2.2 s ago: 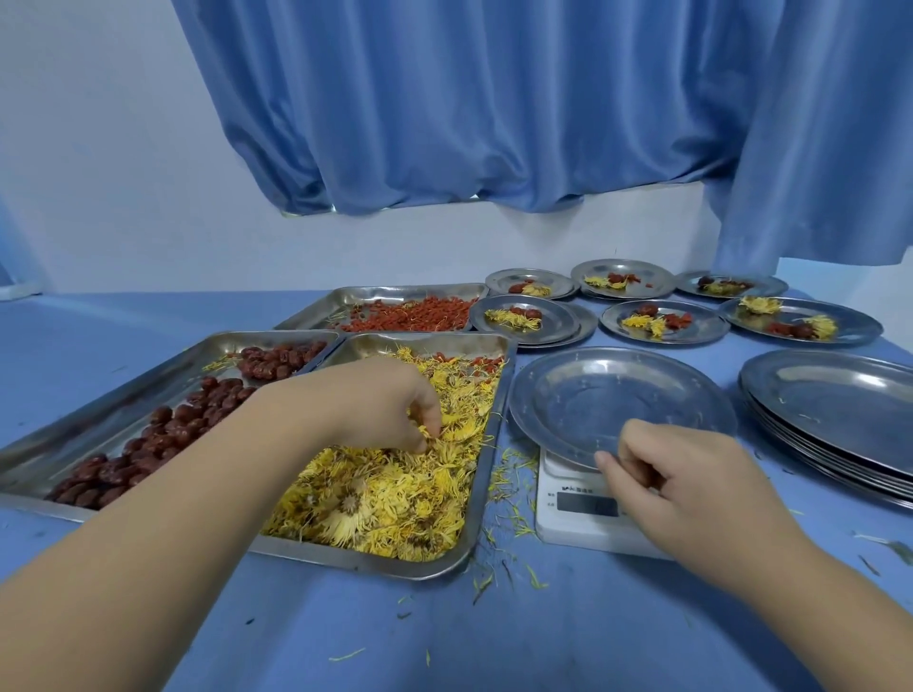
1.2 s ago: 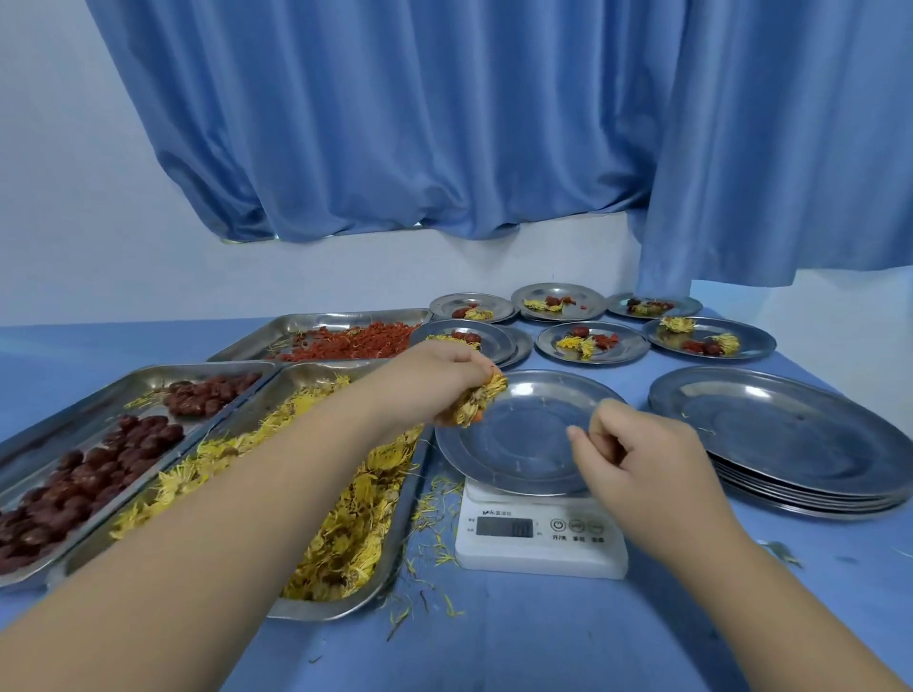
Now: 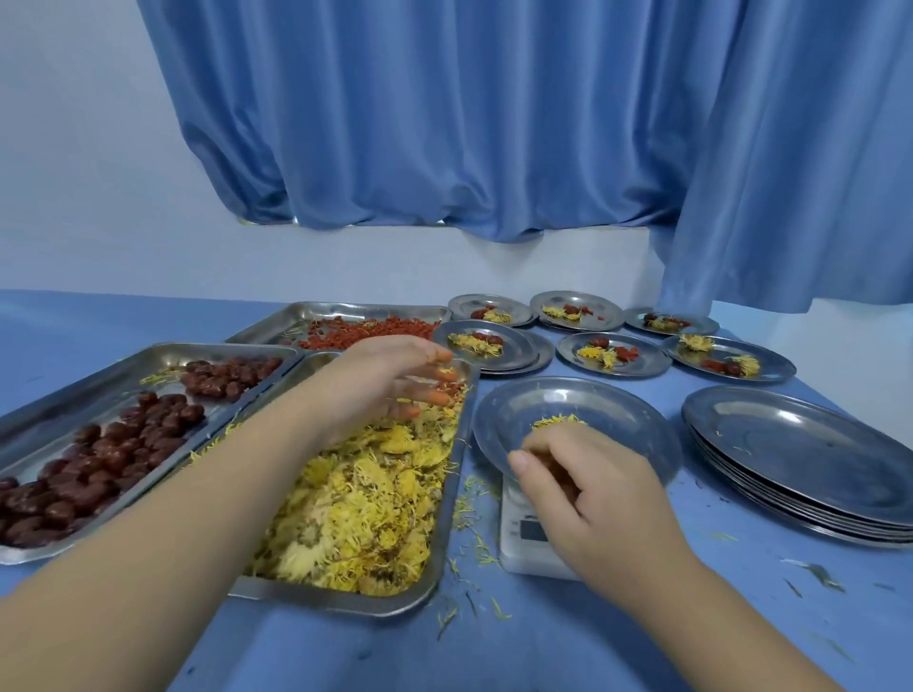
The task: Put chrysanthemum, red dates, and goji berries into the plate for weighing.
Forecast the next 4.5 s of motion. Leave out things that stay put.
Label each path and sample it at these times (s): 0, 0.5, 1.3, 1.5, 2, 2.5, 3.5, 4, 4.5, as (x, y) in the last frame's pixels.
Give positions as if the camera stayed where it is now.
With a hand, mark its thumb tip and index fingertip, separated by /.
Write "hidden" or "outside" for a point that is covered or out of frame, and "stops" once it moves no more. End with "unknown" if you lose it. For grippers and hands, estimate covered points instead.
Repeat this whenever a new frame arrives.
left hand: (437, 350)/(452, 358) (223, 322)/(234, 333) (213, 394)/(220, 387) (278, 358)/(287, 354) (530, 394)/(531, 383) (532, 396)/(533, 392) (386, 328)/(390, 336) (392, 352)/(408, 355) (396, 348)/(406, 353)
right hand: (519, 453)/(526, 477) (443, 450)/(453, 452) (451, 447)/(453, 469) (500, 422)/(496, 454) (625, 373)/(610, 419) (627, 370)/(617, 420) (498, 323)/(496, 339) (521, 321)/(524, 340) (516, 321)/(523, 342)

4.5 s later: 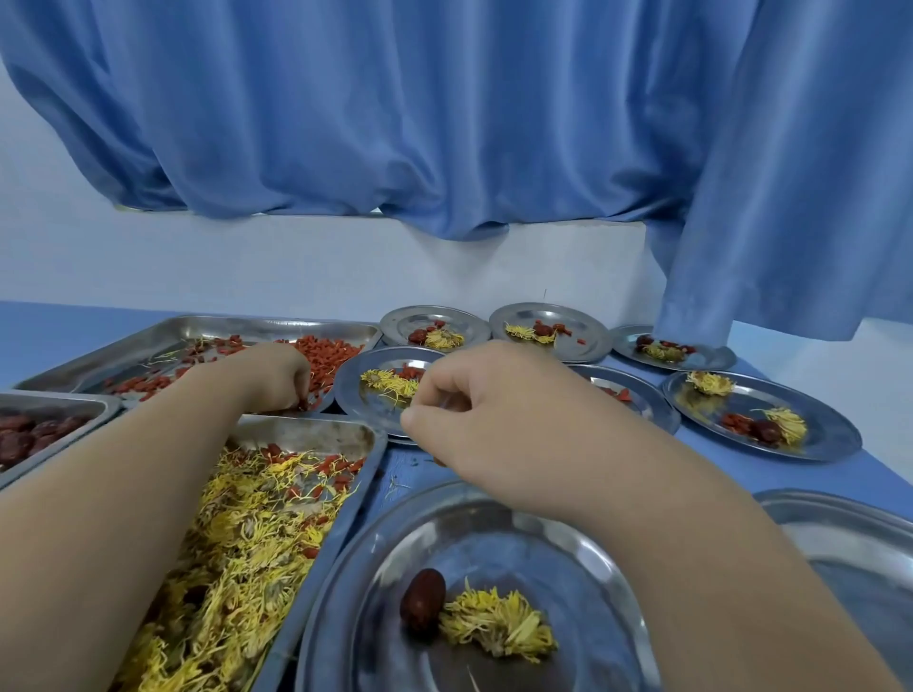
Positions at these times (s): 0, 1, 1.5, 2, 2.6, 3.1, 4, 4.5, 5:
pinch of red goji berries: hidden hidden (421, 406) (493, 489) (476, 554) stops
left hand: (281, 392)/(297, 399) (282, 363)/(298, 362) (416, 413)/(436, 403) (503, 528)/(537, 501) (525, 512)/(537, 515) (489, 495)/(523, 452) (331, 491)/(392, 455) (292, 584)/(355, 528) (464, 489)/(502, 478)
right hand: (402, 402)/(418, 441) (436, 381)/(440, 415) (503, 341)/(511, 376) (518, 361)/(529, 391) (525, 363)/(539, 390) (529, 364)/(543, 391) (604, 575)/(596, 585) outside outside

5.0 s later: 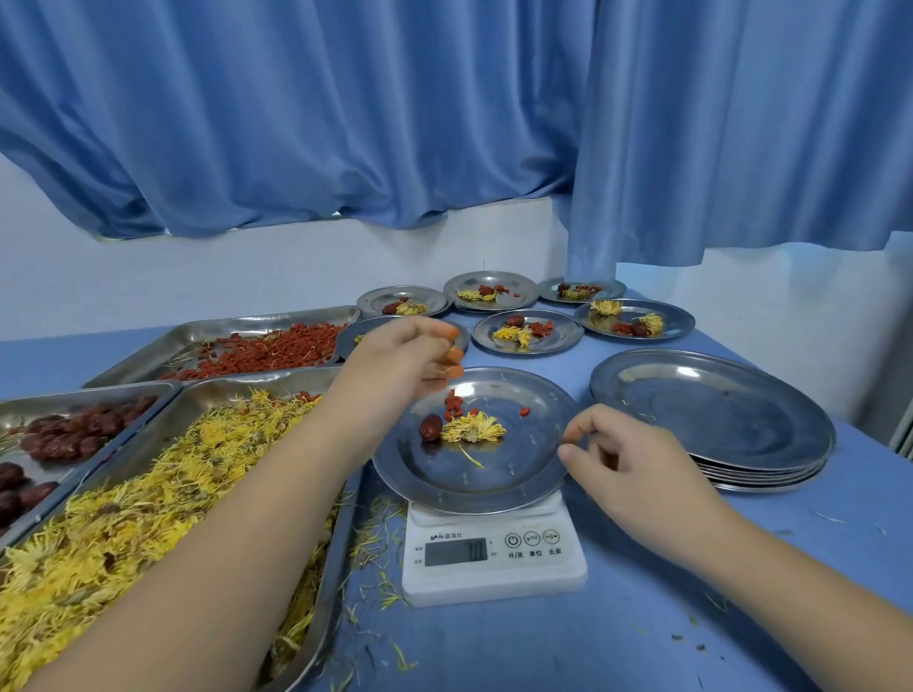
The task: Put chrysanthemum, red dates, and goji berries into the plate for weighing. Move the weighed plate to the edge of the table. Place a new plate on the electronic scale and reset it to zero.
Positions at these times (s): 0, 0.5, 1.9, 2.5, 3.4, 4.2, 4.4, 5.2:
round steel plate: (478, 439) (478, 439) (516, 275) (510, 315) (504, 320) (519, 324) stops
round steel plate: (712, 408) (712, 408) (712, 408) (712, 408) (712, 408) (712, 408) (712, 408) (580, 389)
clump of dried yellow chrysanthemum: (472, 428) (472, 428) (510, 277) (516, 317) (507, 320) (517, 324) stops
dried red date: (431, 428) (431, 428) (486, 272) (497, 312) (490, 312) (500, 316) stops
pinch of red goji berries: (454, 405) (454, 405) (509, 265) (510, 283) (512, 309) (525, 312) stops
left hand: (442, 343)/(459, 335) (472, 358)/(483, 349) (297, 361)/(338, 344) (296, 363)/(337, 341) (310, 361)/(348, 345) (345, 364)/(395, 358) (355, 365)/(409, 362) (316, 374)/(349, 364)
right hand: (559, 448)/(565, 455) (563, 451)/(566, 457) (547, 294)/(546, 281) (529, 327)/(529, 324) (518, 333)/(532, 331) (629, 428)/(625, 415) (647, 442)/(651, 442) (616, 419)/(615, 429)

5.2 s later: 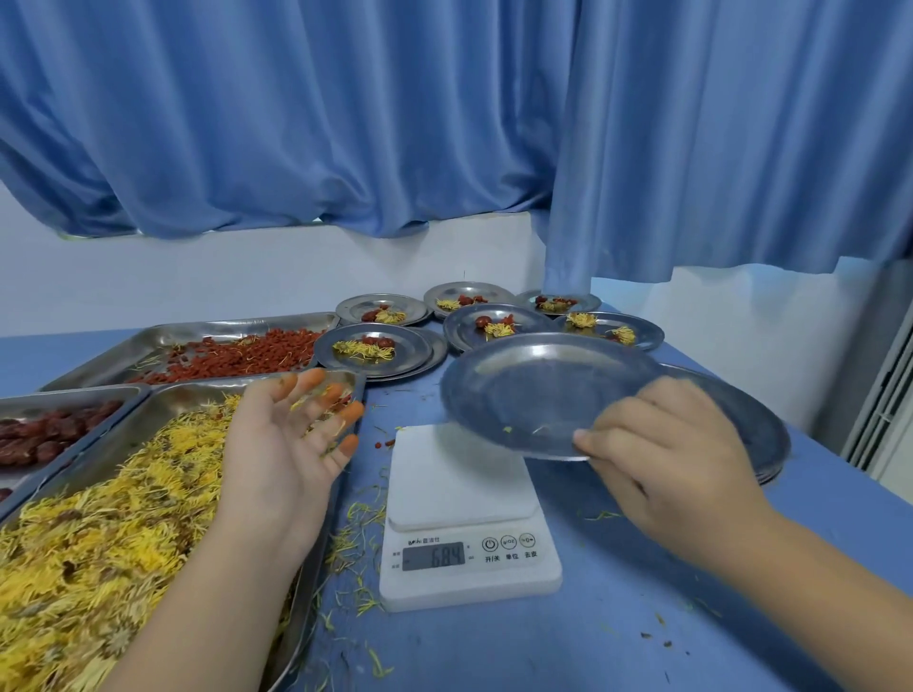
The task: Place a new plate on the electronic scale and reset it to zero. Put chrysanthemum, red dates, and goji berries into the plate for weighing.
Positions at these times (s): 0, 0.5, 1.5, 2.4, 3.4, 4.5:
round steel plate: (556, 395) (488, 456) (458, 444) stops
left hand: (297, 377)/(331, 368) (297, 375)/(327, 369) (300, 375)/(333, 368) (385, 384)/(413, 387) (270, 488)/(278, 469) (279, 492)/(265, 486)
right hand: (590, 424)/(589, 435) (524, 484)/(526, 497) (544, 571)/(532, 543) (522, 509)/(557, 540) (443, 511)/(510, 539) (453, 501)/(525, 538)

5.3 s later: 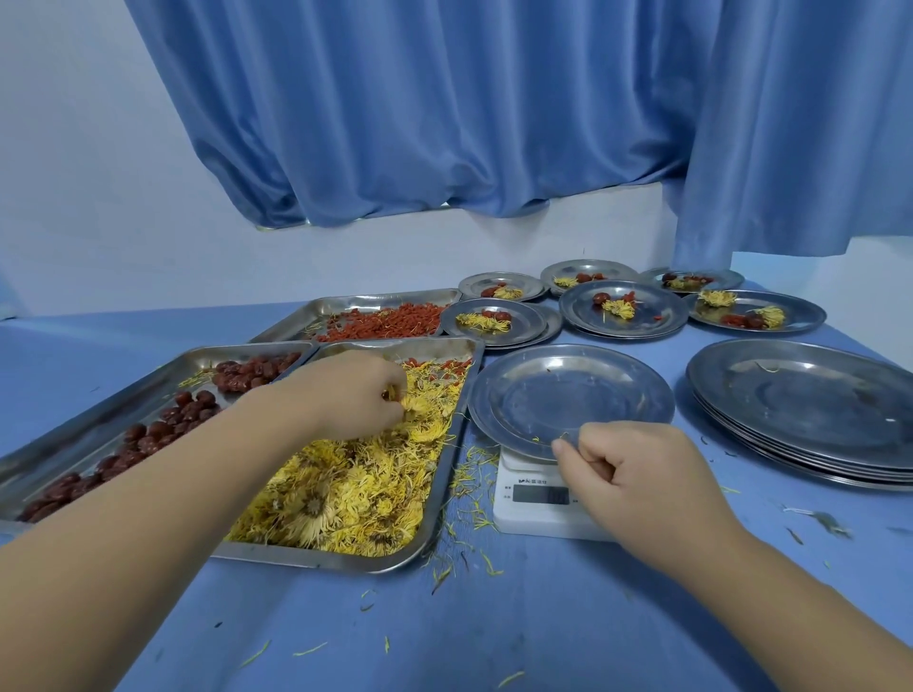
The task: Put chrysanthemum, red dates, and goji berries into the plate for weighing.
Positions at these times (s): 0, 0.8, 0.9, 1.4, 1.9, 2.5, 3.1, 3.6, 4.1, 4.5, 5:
clump of dried yellow chrysanthemum: (398, 395) (567, 387) (552, 403) (543, 401) stops
dried red date: hidden hidden hidden hidden hidden hidden hidden (489, 357) (539, 422) stops
left hand: (407, 407)/(400, 406) (563, 381)/(567, 390) (558, 378)/(567, 379) (554, 340)/(562, 341) (422, 347)/(442, 347) (238, 367)/(250, 371) (237, 381)/(247, 371) (492, 356)/(503, 346) (544, 381)/(529, 382) (422, 290)/(424, 304) (413, 320)/(418, 325)
right hand: (558, 447)/(624, 481) (643, 379)/(708, 417) (638, 382)/(705, 419) (598, 411)/(665, 445) (495, 428)/(515, 445) (404, 450)/(405, 436) (415, 433)/(416, 439) (649, 343)/(621, 331) (613, 344)/(586, 338) (529, 292)/(521, 307) (538, 284)/(534, 298)

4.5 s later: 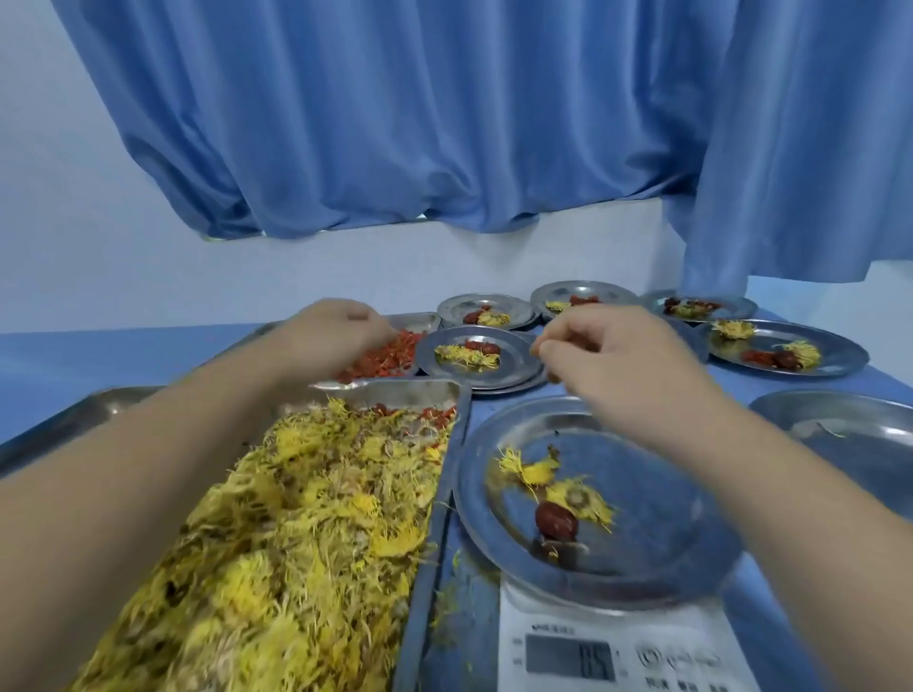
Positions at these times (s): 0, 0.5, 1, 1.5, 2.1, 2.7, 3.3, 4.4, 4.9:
pinch of red goji berries: hidden hidden hidden hidden hidden hidden (385, 344) (595, 420) (610, 463)
left hand: (392, 327)/(394, 345) (383, 355)/(389, 362) (382, 370)/(401, 382) (384, 358)/(386, 357) (386, 353)/(394, 346) (368, 355)/(387, 352) (374, 353)/(388, 348) (600, 399)/(619, 392) (626, 398)/(636, 380)
right hand: (541, 339)/(531, 361) (548, 323)/(542, 342) (541, 335)/(542, 358) (546, 335)/(546, 356) (549, 329)/(545, 350) (554, 332)/(549, 353) (555, 333)/(549, 353) (669, 243)/(648, 261) (696, 260)/(696, 281)

